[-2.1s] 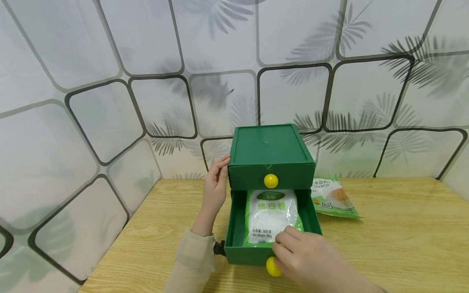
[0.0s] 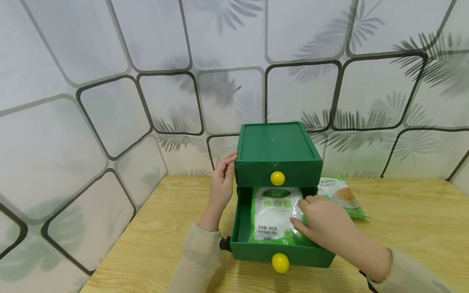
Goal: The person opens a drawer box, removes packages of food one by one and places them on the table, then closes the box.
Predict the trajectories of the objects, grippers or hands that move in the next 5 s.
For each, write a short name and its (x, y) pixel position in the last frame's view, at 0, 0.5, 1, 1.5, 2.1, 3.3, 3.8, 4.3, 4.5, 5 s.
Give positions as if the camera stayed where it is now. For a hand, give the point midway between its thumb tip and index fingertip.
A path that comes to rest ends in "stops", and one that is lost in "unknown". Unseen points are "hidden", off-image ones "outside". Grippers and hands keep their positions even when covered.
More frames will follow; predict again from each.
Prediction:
green and white sugar bag: (278, 215) (278, 215) (278, 215) (275, 216) (271, 215) (268, 215) stops
right hand: (297, 219) (296, 222) (294, 226) (294, 226) (292, 225) (292, 229) (285, 225) (284, 219) (284, 212) (277, 217)

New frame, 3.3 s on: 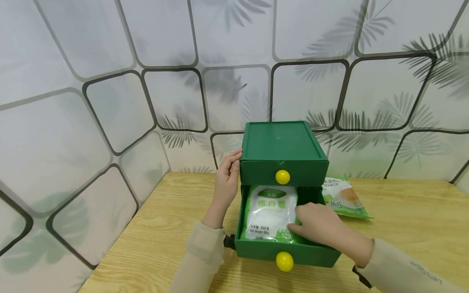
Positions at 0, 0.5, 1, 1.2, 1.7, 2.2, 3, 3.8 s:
right hand: (296, 228) (289, 224) (288, 218) (288, 211) (281, 216) (282, 212) (283, 205) (285, 202)

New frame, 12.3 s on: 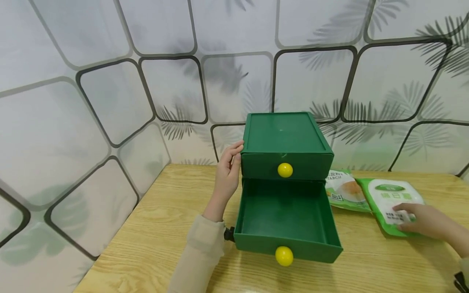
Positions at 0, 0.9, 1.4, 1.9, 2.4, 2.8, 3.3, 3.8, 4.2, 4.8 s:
green and white sugar bag: (394, 205) (388, 197) (386, 194) (385, 193) (384, 193) (385, 193) (390, 193) stops
right hand: (394, 219) (389, 210) (387, 207) (386, 204) (386, 205) (386, 205) (376, 197) (353, 184) (341, 174) (339, 172)

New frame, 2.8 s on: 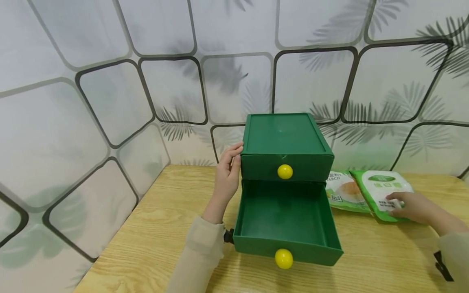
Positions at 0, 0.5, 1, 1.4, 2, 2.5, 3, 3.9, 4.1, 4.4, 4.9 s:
right hand: (387, 206) (376, 198) (354, 185) (341, 175) (340, 174) (330, 180) (321, 203) (280, 266) (275, 273) (276, 273) (281, 268)

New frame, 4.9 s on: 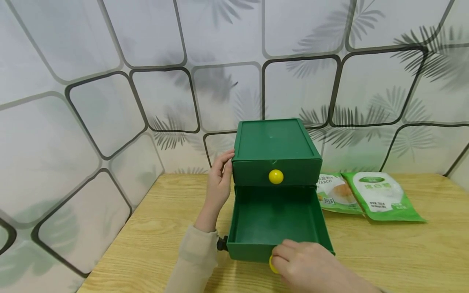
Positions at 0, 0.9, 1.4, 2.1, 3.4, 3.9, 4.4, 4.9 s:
green drawer with yellow knob: (278, 229) (281, 220) (279, 215) (278, 210) (277, 204) (277, 203) (276, 201) (275, 198)
right hand: (275, 273) (278, 258) (276, 245) (274, 234) (273, 220) (276, 217) (274, 212) (273, 206)

